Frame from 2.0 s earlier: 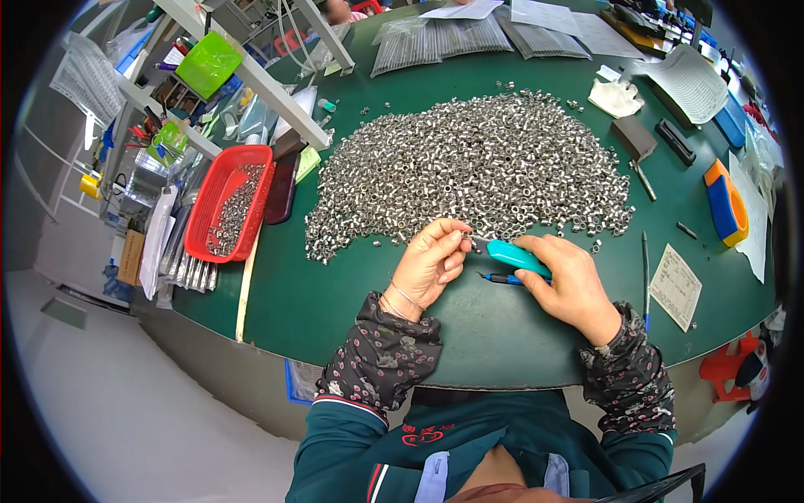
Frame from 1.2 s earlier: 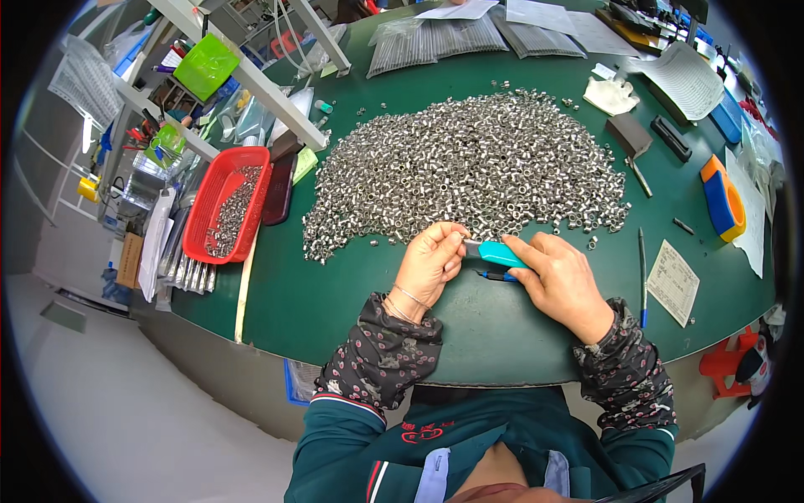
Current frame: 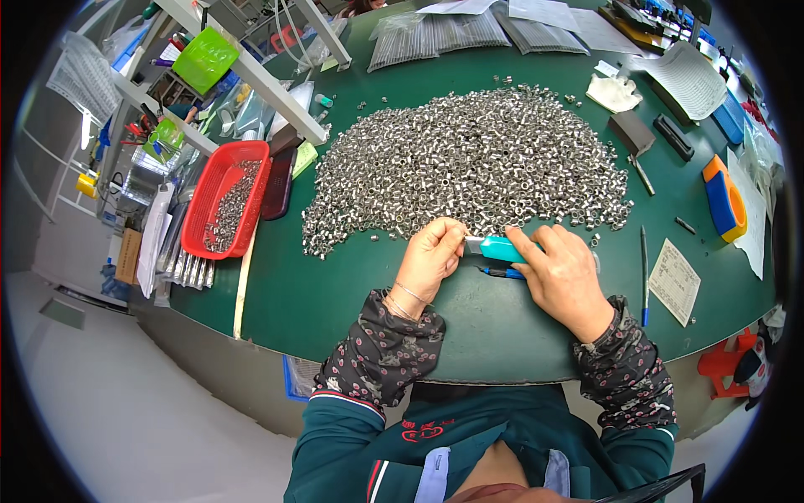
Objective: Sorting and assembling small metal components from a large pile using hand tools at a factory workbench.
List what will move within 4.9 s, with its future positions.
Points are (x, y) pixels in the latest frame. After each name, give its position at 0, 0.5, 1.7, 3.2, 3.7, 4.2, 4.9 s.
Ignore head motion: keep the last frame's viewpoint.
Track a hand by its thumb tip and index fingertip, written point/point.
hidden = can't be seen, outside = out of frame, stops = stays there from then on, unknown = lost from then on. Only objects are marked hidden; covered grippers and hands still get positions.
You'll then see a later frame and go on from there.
teal utility knife: (531, 253) (531, 254) (543, 248) (529, 256) (532, 249) (526, 265) (523, 276)
small metal bushing: (465, 235) (462, 239) (470, 270) (466, 237) (464, 237) (451, 224) (488, 255)
left hand: (457, 227)/(466, 233) (457, 229)/(463, 240) (471, 258)/(464, 275) (454, 232)/(464, 232) (454, 233)/(465, 231) (442, 223)/(455, 224) (494, 276)/(499, 255)
right hand: (525, 268)/(516, 233) (524, 270)/(513, 234) (539, 266)/(517, 241) (522, 271)/(513, 235) (527, 263)/(514, 227) (521, 281)/(510, 245) (493, 291)/(505, 275)

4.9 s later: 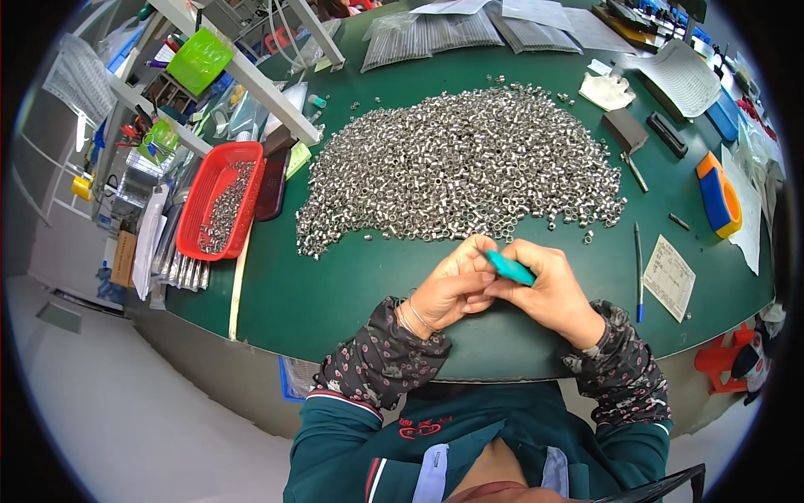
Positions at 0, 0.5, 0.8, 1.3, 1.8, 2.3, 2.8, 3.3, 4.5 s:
teal utility knife: (518, 273) (538, 250) (530, 255) (530, 251) (526, 255) (527, 256) (531, 259) (529, 252) (570, 222)
small metal bushing: (482, 253) (474, 250) (463, 235) (457, 228) (464, 229) (466, 233) (468, 234) (463, 228) (458, 224)
left hand: (489, 273)/(493, 253) (465, 247)/(479, 226) (452, 230)/(470, 225) (446, 225)/(457, 220) (454, 228)/(459, 222) (460, 233)/(462, 226) (461, 236)/(463, 230) (454, 229)/(459, 224) (450, 226)/(456, 224)
right hand: (488, 288)/(500, 272) (511, 258)/(518, 255) (533, 258)/(523, 231) (520, 260)/(528, 237) (516, 262)/(525, 242) (516, 264)/(521, 251) (518, 267)/(530, 257) (520, 263)/(531, 246) (558, 229)/(567, 208)

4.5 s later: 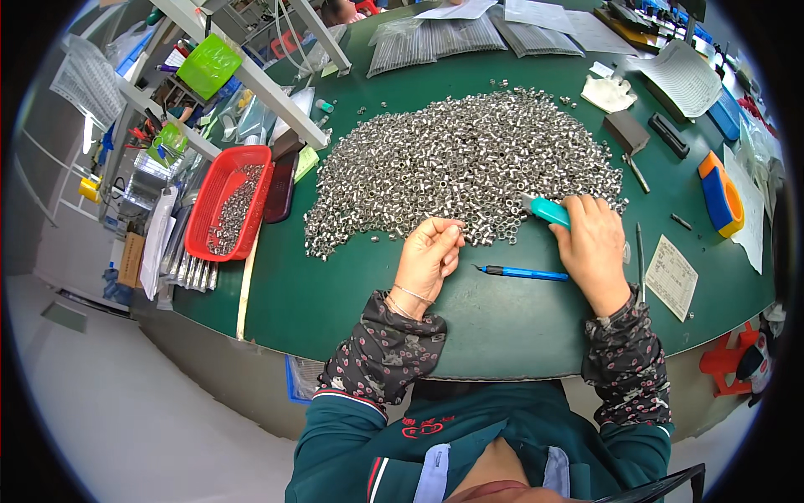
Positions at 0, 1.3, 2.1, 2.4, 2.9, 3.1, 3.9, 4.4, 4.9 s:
teal utility knife: (570, 223) (586, 231) stops
blue and black deburring tool: (523, 273) (522, 247) (524, 252) (524, 255) (524, 265) (523, 248) (521, 250) (520, 253) (524, 247)
small metal bushing: (461, 226) (468, 237) (471, 247) (471, 248) (471, 246) (462, 235) (463, 236) (458, 229) (465, 236)
left hand: (453, 228)/(459, 226) (460, 234)/(461, 238) (469, 245)/(466, 246) (469, 246)/(466, 248) (467, 243)/(466, 245) (455, 234)/(459, 236) (455, 233)/(466, 236) (449, 226)/(461, 229) (453, 229)/(466, 227)
right hand: (560, 230)/(567, 210) (533, 257)/(527, 245) (534, 267)/(532, 260) (533, 269)/(533, 263) (529, 268)/(529, 262) (531, 257)/(532, 244) (525, 259)/(528, 248) (526, 260)/(526, 249) (528, 255)/(530, 244)

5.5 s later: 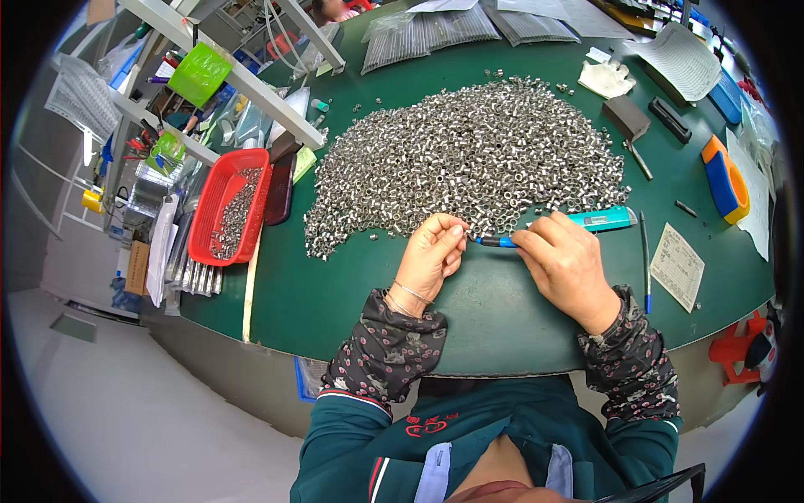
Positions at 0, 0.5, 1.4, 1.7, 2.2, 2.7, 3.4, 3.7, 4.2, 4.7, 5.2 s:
blue and black deburring tool: (520, 243) (519, 247) (520, 239) (528, 228) (523, 233) (519, 237) (517, 242) (517, 250) (518, 250) (521, 238) (518, 238)
small metal bushing: (465, 231) (466, 232) (450, 221) hidden hidden hidden hidden hidden hidden hidden hidden
small metal bushing: hidden hidden hidden hidden (477, 229) (454, 224) (464, 231) (466, 234) (467, 233) (455, 220) (457, 223)
left hand: (458, 228)/(465, 227) (460, 229)/(464, 230) (440, 217)/(451, 221) (462, 232)/(463, 230) (471, 238)/(469, 231) (445, 221)/(450, 221) (454, 224)/(461, 225) (459, 227)/(466, 231) (460, 230)/(467, 234) (446, 220)/(458, 220) (446, 220)/(455, 215)
right hand: (530, 251)/(526, 244) (527, 254)/(523, 246) (529, 245)/(527, 233) (535, 235)/(535, 223) (533, 240)/(533, 228) (529, 245)/(531, 233) (524, 251)/(524, 241) (522, 257)/(522, 247) (523, 256)/(522, 245) (529, 245)/(528, 233) (526, 246)/(528, 234)

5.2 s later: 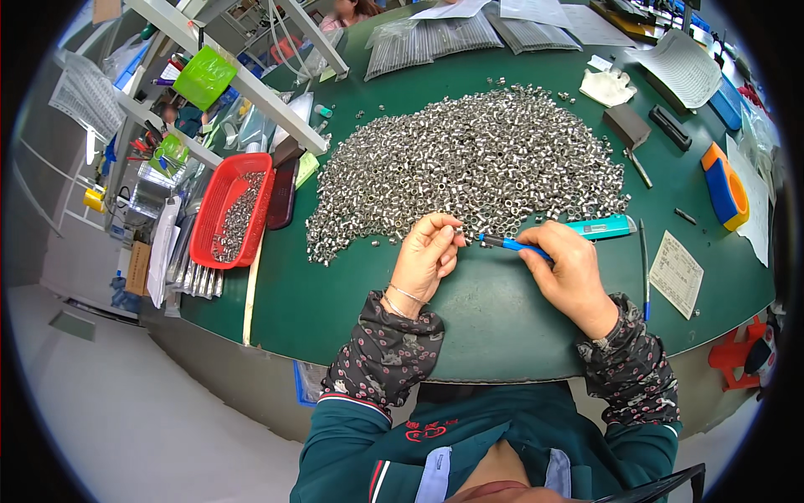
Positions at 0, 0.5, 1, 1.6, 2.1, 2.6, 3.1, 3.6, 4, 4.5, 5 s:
teal utility knife: (587, 229) (587, 229) (587, 229) (587, 229) (587, 229) (587, 229) (583, 233) (555, 231) (539, 244) (534, 249) (530, 252)
blue and black deburring tool: (519, 246) (518, 248) (517, 250) (517, 258) (524, 245) (522, 287) stops
small metal bushing: (459, 230) (463, 234) (465, 239) (472, 246) (470, 237) (448, 231) (449, 227) (452, 228) (457, 230) (462, 233) (464, 237)
left hand: (447, 228)/(456, 223) (453, 232)/(459, 226) (458, 235)/(462, 232) (470, 243)/(470, 240) (463, 235)/(465, 229) (439, 223)/(450, 221) (440, 224)/(450, 221) (440, 224)/(451, 224) (448, 229)/(459, 224) (455, 231)/(460, 226) (455, 235)/(464, 231)
right hand: (527, 254)/(528, 242) (526, 257)/(525, 245) (526, 260)/(524, 248) (526, 260)/(525, 249) (533, 252)/(535, 242) (532, 286)/(535, 275) (576, 249)/(580, 224) (547, 241)/(547, 217) (529, 257)/(526, 231) (527, 261)/(521, 235) (522, 265)/(514, 239)

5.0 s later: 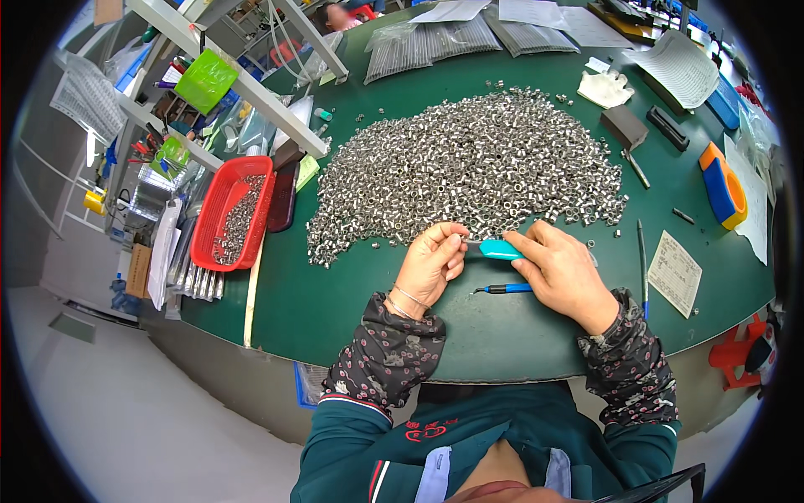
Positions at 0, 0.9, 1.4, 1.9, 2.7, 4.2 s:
small metal bushing: (464, 239) (463, 239) (463, 239) (462, 242) (464, 263) (462, 240)
left hand: (455, 236)/(464, 232) (456, 234)/(464, 237) (454, 231)/(461, 240) (455, 230)/(462, 243) (463, 252)/(462, 269) (453, 237)/(456, 230)

